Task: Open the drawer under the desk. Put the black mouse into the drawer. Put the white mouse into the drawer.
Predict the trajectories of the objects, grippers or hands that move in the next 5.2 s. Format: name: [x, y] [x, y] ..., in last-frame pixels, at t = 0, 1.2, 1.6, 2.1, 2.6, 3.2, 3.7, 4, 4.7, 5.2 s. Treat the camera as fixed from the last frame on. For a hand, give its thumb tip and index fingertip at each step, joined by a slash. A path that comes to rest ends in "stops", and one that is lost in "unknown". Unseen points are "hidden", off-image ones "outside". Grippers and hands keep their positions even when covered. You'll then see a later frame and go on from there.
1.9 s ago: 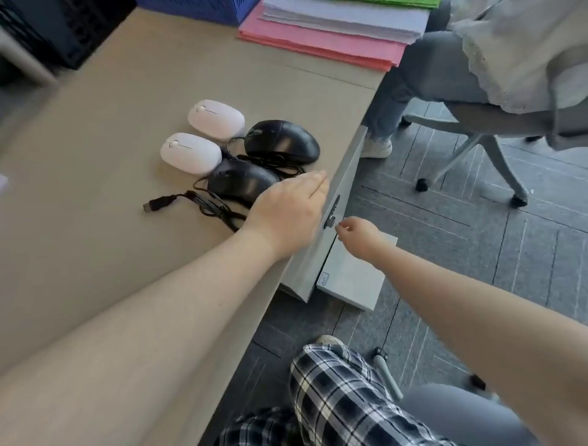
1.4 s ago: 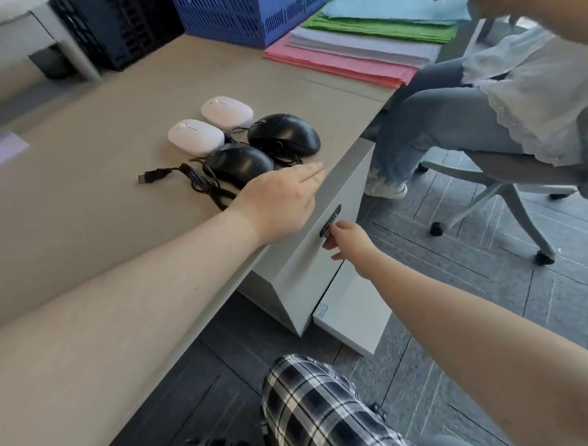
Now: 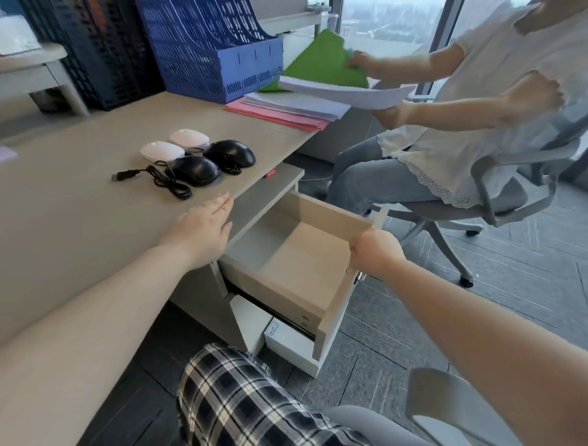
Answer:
light wooden drawer: [299, 257] [317, 272] stops
black wired mouse: [195, 170] [202, 169] [211, 176] [283, 215] [289, 249] [285, 262] [285, 261] [284, 258] stops
black wired mouse: [229, 154] [221, 154] [238, 158] [311, 201] [303, 230] [301, 238] stops
left hand: [230, 218]/[230, 191] [230, 172]/[198, 156] [237, 177]/[217, 166] [304, 232]/[293, 201] [307, 258]/[299, 241] [308, 265]/[290, 256] [308, 260]/[287, 252] [308, 256]/[285, 246] [204, 155]/[184, 149] [194, 150]/[150, 133]
right hand: [363, 253]/[360, 256] [221, 165]/[223, 135] [240, 170]/[244, 143] [313, 212]/[317, 192] [303, 236]/[310, 223] [301, 247]/[300, 226] [301, 242]/[300, 227] [299, 239]/[300, 228] [232, 152]/[239, 147] [186, 144]/[197, 123]

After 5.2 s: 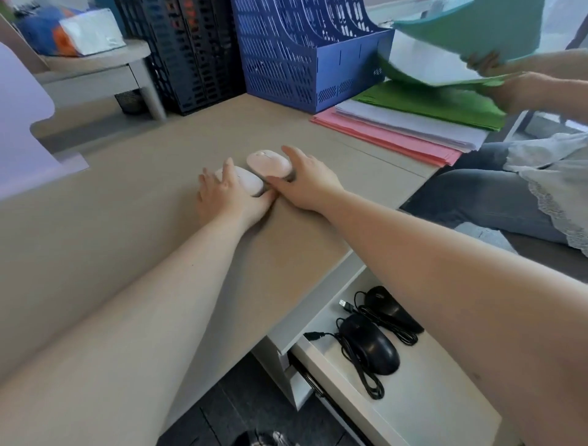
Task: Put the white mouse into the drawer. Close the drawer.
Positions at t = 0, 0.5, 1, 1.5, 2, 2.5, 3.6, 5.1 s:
light wooden drawer: [413, 377] [413, 377] [413, 377] [413, 377] [413, 377] [413, 377] [400, 355] [351, 288]
white wireless mouse: [242, 180] [275, 200] [397, 289] [413, 341] [425, 381] [430, 384] [401, 368] hidden
pinkish-white wireless mouse: [269, 165] [305, 180] [420, 267] [441, 358] [443, 364] [439, 360] [424, 345] hidden
left hand: [275, 183]/[225, 155] [309, 202]/[244, 173] [433, 307]/[364, 251] [459, 416]/[410, 356] [483, 426]/[422, 361] [478, 425]/[411, 365] [359, 236]/[328, 209] [358, 215]/[350, 191]
right hand: [267, 175]/[283, 146] [303, 192]/[317, 163] [420, 292]/[430, 260] [450, 376]/[451, 335] [453, 391]/[457, 363] [446, 384]/[454, 353] [527, 337]/[494, 339] [362, 281]/[355, 287]

